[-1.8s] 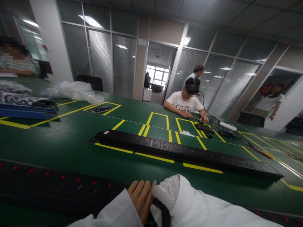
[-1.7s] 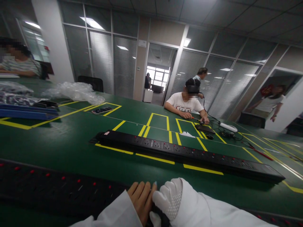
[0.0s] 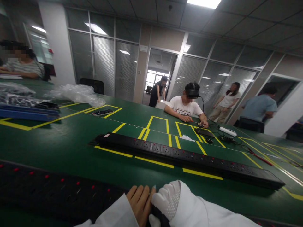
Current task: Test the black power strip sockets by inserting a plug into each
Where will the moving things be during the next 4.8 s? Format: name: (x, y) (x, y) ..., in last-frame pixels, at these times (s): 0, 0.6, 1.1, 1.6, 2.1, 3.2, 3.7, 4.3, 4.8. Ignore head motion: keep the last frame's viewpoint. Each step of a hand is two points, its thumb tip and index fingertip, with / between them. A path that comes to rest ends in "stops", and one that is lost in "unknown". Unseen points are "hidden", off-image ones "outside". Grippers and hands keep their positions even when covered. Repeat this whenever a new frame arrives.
black plug with cord: (159, 214) (159, 214) (159, 214) (159, 215) (160, 213) (168, 198) (181, 195) (175, 218) (174, 224)
long black power strip with red lights: (141, 211) (140, 211) (140, 211) (141, 212) (141, 212) (143, 212) (157, 216) (155, 214) (154, 215)
left hand: (148, 204)/(155, 189) (148, 202)/(158, 187) (149, 200)/(155, 190) (149, 200)/(158, 189) (149, 201)/(157, 189) (155, 206)/(155, 193) outside/(156, 190) outside/(156, 189) (155, 208)/(160, 190)
right hand: (154, 208)/(158, 203) (154, 205)/(159, 203) (152, 204)/(156, 207) (154, 208)/(159, 202) (158, 204)/(158, 199) (153, 195)/(158, 192) (163, 184)/(168, 194) (166, 216)/(168, 202) (171, 223)/(171, 206)

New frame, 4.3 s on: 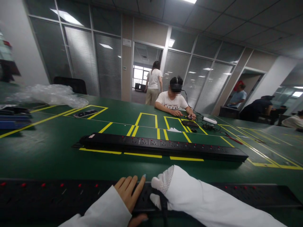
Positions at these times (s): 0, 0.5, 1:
black plug with cord: (161, 196) (159, 201) (139, 199)
long black power strip with red lights: (144, 197) (143, 198) (130, 198)
left hand: (145, 214)/(145, 177) (145, 193)/(148, 177) (138, 185)/(145, 176)
right hand: (153, 196)/(155, 185) (157, 201)/(157, 187) (136, 185)/(132, 185)

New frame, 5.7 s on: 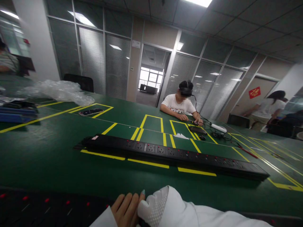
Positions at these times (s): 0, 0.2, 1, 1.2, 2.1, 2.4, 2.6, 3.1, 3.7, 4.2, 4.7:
black plug with cord: hidden outside (146, 223) outside outside outside (148, 225) (150, 224) (150, 220) (149, 222) (150, 218)
long black power strip with red lights: (132, 219) (131, 222) (131, 223) stops
left hand: (133, 207)/(145, 195) (133, 211)/(143, 196) (134, 218)/(143, 195) (134, 214)/(143, 195) outside/(143, 196) (142, 224)/(143, 196) outside/(143, 196) outside/(143, 197) outside/(142, 197) outside/(143, 196) outside/(143, 197)

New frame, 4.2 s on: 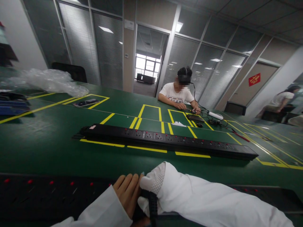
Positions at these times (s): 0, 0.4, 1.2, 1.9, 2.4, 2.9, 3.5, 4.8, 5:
black plug with cord: (150, 195) (150, 193) (152, 194) (152, 194) (152, 193) (152, 191) (175, 169) (164, 202) (167, 205)
long black power strip with red lights: (134, 198) (135, 198) (136, 197) (136, 197) (136, 198) (137, 197) (148, 197) (145, 200) (145, 200)
right hand: (140, 199)/(143, 186) (141, 197)/(143, 185) (138, 193)/(145, 184) (139, 195)/(147, 185) unknown

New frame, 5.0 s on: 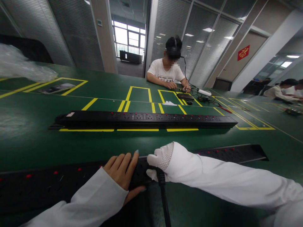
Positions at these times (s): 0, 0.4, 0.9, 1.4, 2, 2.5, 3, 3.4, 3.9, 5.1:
black plug with cord: (160, 173) (157, 173) (156, 172) (158, 172) (157, 171) (157, 170) (158, 170) (157, 170) (157, 170) (158, 166)
left hand: (143, 180)/(137, 153) (141, 180)/(139, 149) (149, 176)/(149, 149) (148, 166)/(150, 150) (144, 159)/(150, 149) (144, 158)/(150, 149) (145, 159)/(150, 149) (146, 161)/(149, 149) (148, 162)/(150, 149) (153, 169)/(151, 148)
right hand: (147, 171)/(154, 162) (147, 171)/(153, 159) (153, 162)/(150, 157) (154, 160)/(150, 156) (154, 157)/(152, 156) (153, 158)/(153, 157) (154, 158)/(152, 158) (155, 158)/(154, 158) (156, 160)/(154, 161) (149, 172)/(154, 158)

